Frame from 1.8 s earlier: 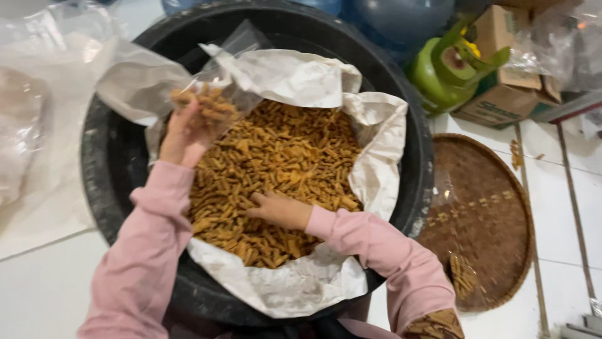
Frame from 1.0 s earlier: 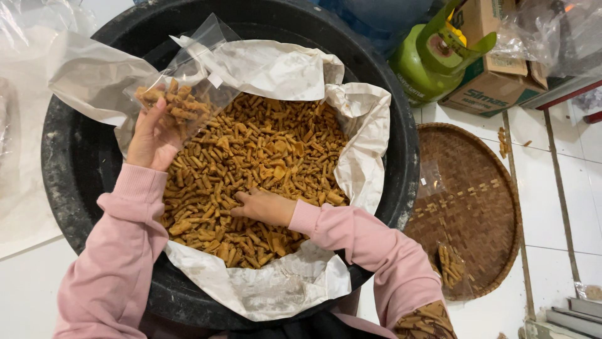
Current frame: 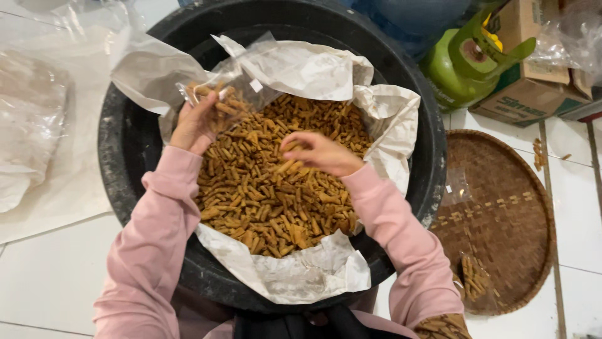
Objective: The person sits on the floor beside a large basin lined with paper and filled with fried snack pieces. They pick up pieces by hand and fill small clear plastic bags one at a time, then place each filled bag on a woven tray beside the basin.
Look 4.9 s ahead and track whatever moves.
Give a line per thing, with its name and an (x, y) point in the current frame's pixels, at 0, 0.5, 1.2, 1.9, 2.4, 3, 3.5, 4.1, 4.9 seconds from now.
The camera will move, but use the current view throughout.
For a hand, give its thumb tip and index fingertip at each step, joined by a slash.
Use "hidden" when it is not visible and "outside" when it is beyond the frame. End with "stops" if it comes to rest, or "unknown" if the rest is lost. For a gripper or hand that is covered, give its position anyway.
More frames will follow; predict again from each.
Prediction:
clear plastic bag of snacks: (229, 94) (259, 110) (242, 82) (197, 58) (196, 62) (203, 67) (218, 69) (254, 94) (253, 97)
handful of fried snack pieces: (293, 153) (313, 82) hidden hidden hidden hidden hidden hidden hidden
handful of fried snack pieces: hidden hidden hidden hidden hidden (224, 184) (268, 169) (326, 74) (287, 67)
left hand: (211, 97)/(213, 87) (231, 106)/(237, 93) (208, 85)/(221, 80) (168, 77)/(186, 63) (175, 77)/(186, 64) (183, 80)/(194, 68) (197, 81)/(203, 69) (231, 99)/(234, 81) (232, 104)/(252, 91)
right hand: (287, 156)/(283, 152) (306, 86)/(308, 74) (290, 54)/(276, 32) (216, 154)/(205, 130) (222, 175)/(212, 153) (225, 196)/(210, 177) (263, 179)/(255, 169) (312, 84)/(305, 68) (278, 84)/(255, 71)

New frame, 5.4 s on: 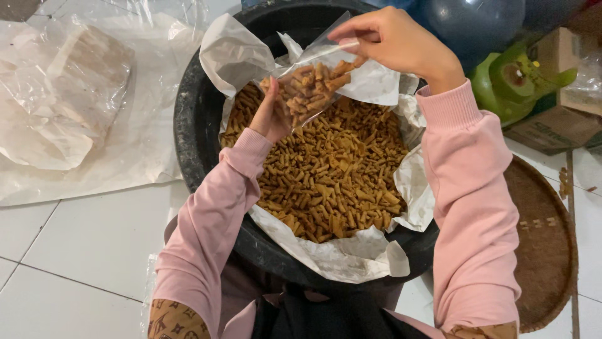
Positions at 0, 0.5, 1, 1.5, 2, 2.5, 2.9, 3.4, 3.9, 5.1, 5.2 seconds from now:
clear plastic bag of snacks: (312, 83) (312, 88) (317, 94) (336, 115) (298, 75) (300, 78) (315, 84) (323, 90) (318, 80) (347, 120) (326, 103)
handful of fried snack pieces: hidden hidden hidden hidden hidden hidden (322, 152) (395, 48) (381, 34) hidden hidden
left hand: (271, 79)/(300, 78) (287, 92)/(301, 81) (289, 97)/(302, 85) (308, 109)/(317, 101) (271, 82)/(282, 80) (277, 85)/(281, 75) (296, 96)/(292, 79) (307, 101)/(303, 85) (300, 96)/(299, 83) (317, 129)/(324, 115) (300, 116)/(312, 105)
right hand: (346, 49)/(335, 36) (337, 74)/(317, 63) (335, 67)/(319, 63) (409, 86)/(420, 82) (308, 170)/(299, 160) (292, 190)/(278, 174) (321, 152)/(315, 151) (400, 36)/(390, 42) (383, 14)/(373, 22) (402, 85)/(398, 74) (436, 75)/(433, 64)

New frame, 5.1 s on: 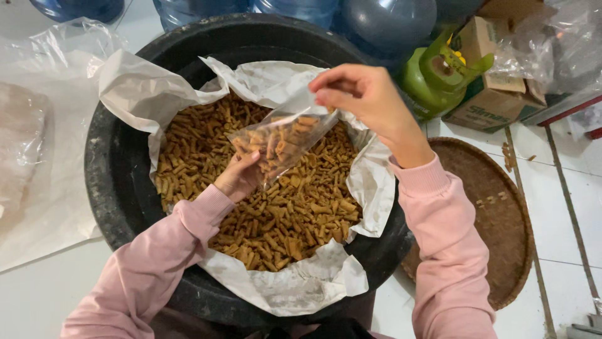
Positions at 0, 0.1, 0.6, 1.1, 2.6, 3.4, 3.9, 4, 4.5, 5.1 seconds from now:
clear plastic bag of snacks: (282, 138) (261, 123) (276, 132) (308, 199) (453, 246) (449, 244) (446, 235) (443, 244) (445, 264) (439, 264)
left hand: (256, 151)/(264, 134) (234, 141)/(249, 126) (255, 160)/(259, 141) (285, 211)/(296, 199) (391, 262)/(427, 231) (366, 290)/(398, 259) (334, 309)/(369, 279) (323, 309)/(358, 280) (294, 333)/(337, 297) outside/(310, 334)
right hand: (323, 98)/(318, 88) (351, 86)/(347, 74) (334, 102)/(331, 105) (362, 186)/(367, 200) (480, 246)/(478, 250) (477, 242)/(473, 248) (473, 244)/(469, 249) (472, 252)/(467, 256) (465, 278)/(460, 282) (444, 277)/(442, 283)

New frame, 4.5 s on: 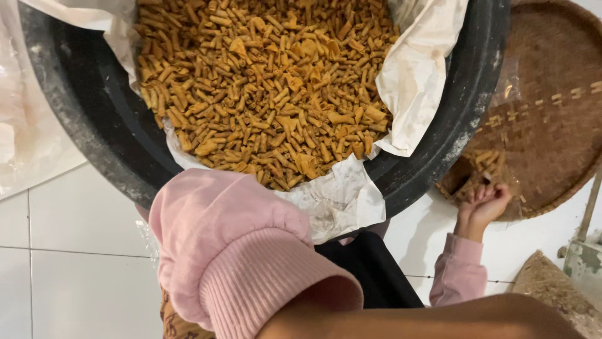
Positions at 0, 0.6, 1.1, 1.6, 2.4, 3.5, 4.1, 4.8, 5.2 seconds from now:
clear plastic bag of snacks: (487, 168) (478, 171) (474, 170) (476, 170) (463, 168) stops
small clear plastic bag: hidden hidden hidden hidden hidden hidden (96, 128) (271, 46) (258, 20)
left hand: outside/(336, 277) outside/(297, 320) outside/(311, 330) outside outside (143, 174)/(140, 170) (24, 128)/(3, 127) (239, 6)/(264, 4) (231, 18)/(233, 4)
right hand: (508, 183)/(500, 187) (482, 181)/(478, 186) (481, 180)/(478, 184) (481, 180)/(476, 183) (482, 169)/(478, 176) (273, 114)/(275, 109) (285, 70)/(281, 73) (305, 29)/(307, 34) (310, 43)/(310, 33)

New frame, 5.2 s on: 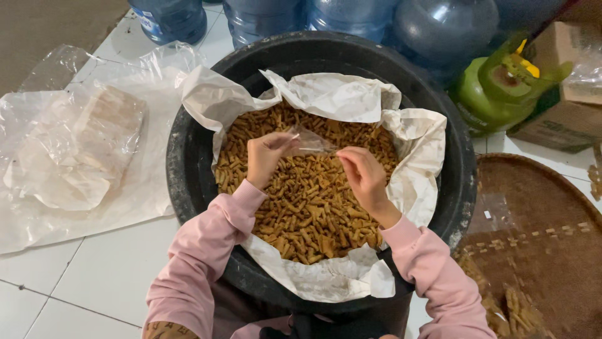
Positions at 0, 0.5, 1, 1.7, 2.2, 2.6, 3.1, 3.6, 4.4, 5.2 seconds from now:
small clear plastic bag: (310, 143) (299, 155) (344, 206) (331, 176) (324, 166) (282, 124) (269, 122) (271, 124) (272, 126) (288, 136)
left hand: (292, 142)/(295, 134) (308, 164)/(315, 151) (345, 216)/(356, 192) (314, 155)/(302, 134) (314, 151)/(305, 139) (245, 117)/(246, 107) (232, 110)/(239, 101) (233, 112)/(239, 102) (236, 112)/(242, 105) (259, 120)/(255, 121)
right hand: (342, 158)/(343, 152) (344, 168)/(328, 155) (324, 212)/(319, 199) (310, 182)/(309, 155) (317, 183)/(309, 163) (336, 165)/(329, 157) (286, 191)/(274, 184) (253, 186)/(243, 172) (266, 225)/(244, 204) (321, 179)/(317, 173)

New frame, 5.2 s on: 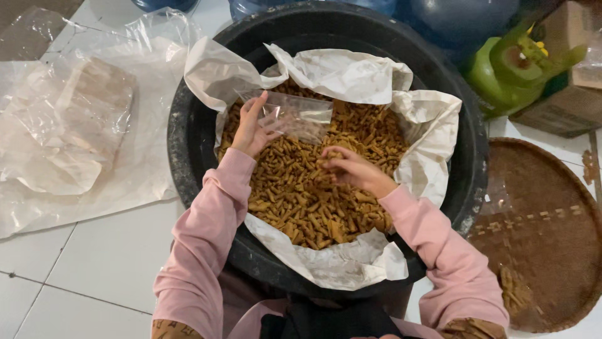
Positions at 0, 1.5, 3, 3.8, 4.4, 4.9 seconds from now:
small clear plastic bag: (293, 116) (314, 134) (287, 116) (228, 93) (230, 94) (238, 93)
handful of fried snack pieces: (329, 165) (354, 134) (289, 110) (232, 96) (231, 95) (227, 94)
left hand: (265, 97)/(257, 98) (287, 118)/(298, 128) (264, 97)/(291, 99) (187, 88)/(223, 72) (190, 88)/(227, 73) (196, 86)/(231, 79)
right hand: (328, 162)/(324, 156) (336, 143)/(349, 123) (395, 115)/(386, 118) (265, 149)/(247, 133) (254, 173)/(252, 149) (262, 196)/(255, 182)

